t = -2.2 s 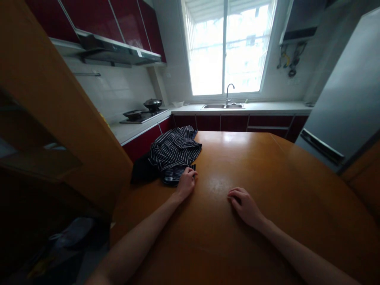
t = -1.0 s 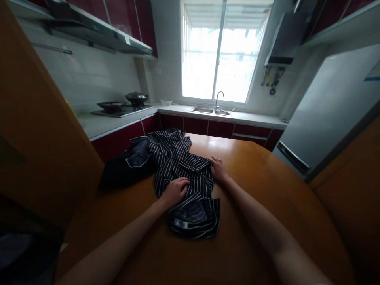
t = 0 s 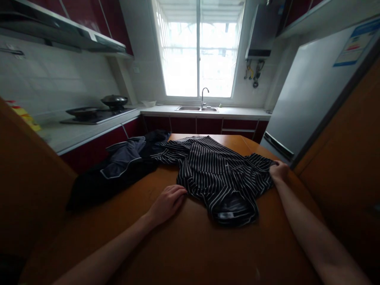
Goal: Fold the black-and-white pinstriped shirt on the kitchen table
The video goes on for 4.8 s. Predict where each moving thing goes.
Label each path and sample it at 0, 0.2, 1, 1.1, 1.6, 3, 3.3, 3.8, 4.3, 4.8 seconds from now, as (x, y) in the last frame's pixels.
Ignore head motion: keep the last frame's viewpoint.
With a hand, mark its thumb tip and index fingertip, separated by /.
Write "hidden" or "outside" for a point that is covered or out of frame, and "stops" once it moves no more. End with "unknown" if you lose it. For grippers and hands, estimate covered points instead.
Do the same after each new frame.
black-and-white pinstriped shirt: (215, 172) (216, 173) (219, 173) (218, 174) (212, 176) (203, 180) (205, 178) (210, 179) (207, 188) (208, 191)
left hand: (183, 196)/(189, 193) (183, 194)/(189, 188) (179, 192)/(184, 179) (177, 190)/(182, 181) (173, 205)/(171, 209) (136, 176)/(137, 170) (176, 199)/(182, 188) (193, 233)/(201, 235) (181, 276)/(201, 254) (185, 266)/(188, 277)
right hand: (274, 166)/(273, 160) (267, 162)/(265, 155) (213, 196)/(206, 183) (211, 198)/(204, 186) (230, 171)/(227, 166) (229, 174)/(228, 171) (231, 170)/(228, 169) (262, 225)/(248, 220) (261, 264)/(244, 248) (275, 257)/(263, 262)

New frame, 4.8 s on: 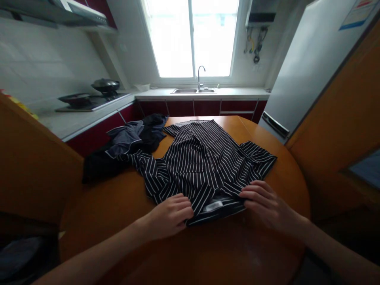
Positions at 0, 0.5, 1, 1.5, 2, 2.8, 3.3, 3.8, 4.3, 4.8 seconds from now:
black-and-white pinstriped shirt: (202, 162) (202, 161) (202, 173) (203, 174) (201, 175) (207, 167) (204, 168) (208, 174) stops
left hand: (184, 215)/(186, 221) (177, 218)/(181, 215) (175, 276)/(180, 262) (177, 142)/(174, 144) (183, 142)/(179, 145) (158, 169)/(162, 163) unknown
right hand: (254, 205)/(245, 209) (245, 209)/(243, 211) (254, 238)/(246, 251) (235, 144)/(231, 146) (224, 134)/(227, 134) (263, 161)/(260, 160) (270, 194)/(264, 198) (271, 180)/(266, 173) (261, 173)/(257, 168) (244, 219)/(240, 217)

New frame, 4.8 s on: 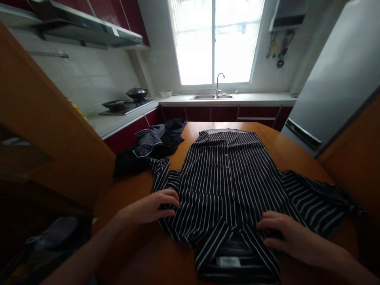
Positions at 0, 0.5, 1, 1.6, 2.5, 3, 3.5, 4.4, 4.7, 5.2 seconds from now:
black-and-white pinstriped shirt: (227, 180) (224, 190) (222, 192) (222, 193) (223, 194) (225, 191) (225, 191) (225, 190) stops
left hand: (175, 212)/(178, 212) (157, 243)/(152, 249) (195, 143)/(192, 142) (195, 139)/(192, 137) unknown

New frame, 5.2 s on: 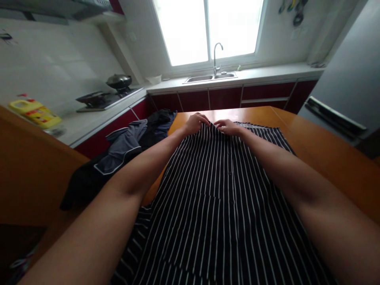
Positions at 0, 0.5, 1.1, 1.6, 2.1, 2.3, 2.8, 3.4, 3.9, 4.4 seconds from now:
black-and-white pinstriped shirt: (230, 203) (229, 201) (229, 201) (228, 199) (228, 200) (228, 200) (230, 197) stops
left hand: (201, 124)/(211, 126) (207, 130)/(212, 123) (195, 133)/(194, 129) (182, 141)/(177, 139) (181, 150)/(172, 149) (183, 145)/(178, 140) (211, 143)/(207, 136) (204, 135)/(199, 130) (220, 142)/(218, 133) (222, 143)/(221, 137)
right hand: (218, 130)/(213, 126) (231, 120)/(232, 119) (222, 139)/(224, 132) unknown

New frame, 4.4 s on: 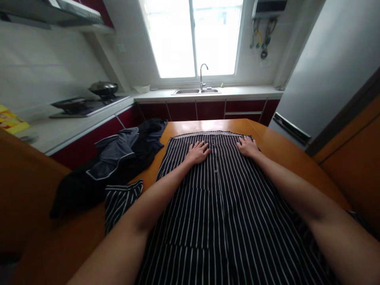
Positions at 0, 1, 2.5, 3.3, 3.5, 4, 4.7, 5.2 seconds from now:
left hand: (209, 149)/(208, 144) (163, 177)/(161, 176) (193, 158)/(193, 151) (189, 152)/(189, 147) (188, 153)/(189, 148) (156, 178)/(156, 173) (149, 202)/(142, 210) (147, 206)/(138, 213)
right hand: (236, 142)/(239, 138) (193, 178)/(192, 167) (194, 177)/(191, 168) (197, 173)/(198, 163) (198, 173)/(199, 162) stops

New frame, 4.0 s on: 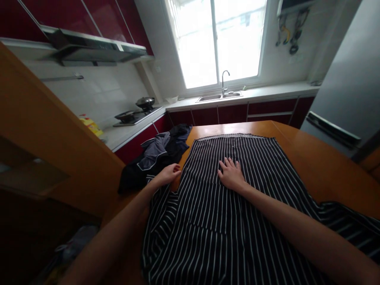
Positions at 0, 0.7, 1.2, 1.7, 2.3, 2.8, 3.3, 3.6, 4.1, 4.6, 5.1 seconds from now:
left hand: (183, 171)/(183, 168) (179, 189)/(173, 195) (177, 191)/(171, 197) (178, 185)/(177, 182) (213, 164)/(212, 156) (212, 161)/(209, 154) (211, 158)/(205, 150) (211, 158)/(206, 150) (211, 159)/(212, 152) (212, 161)/(214, 161) (212, 163)/(209, 160)

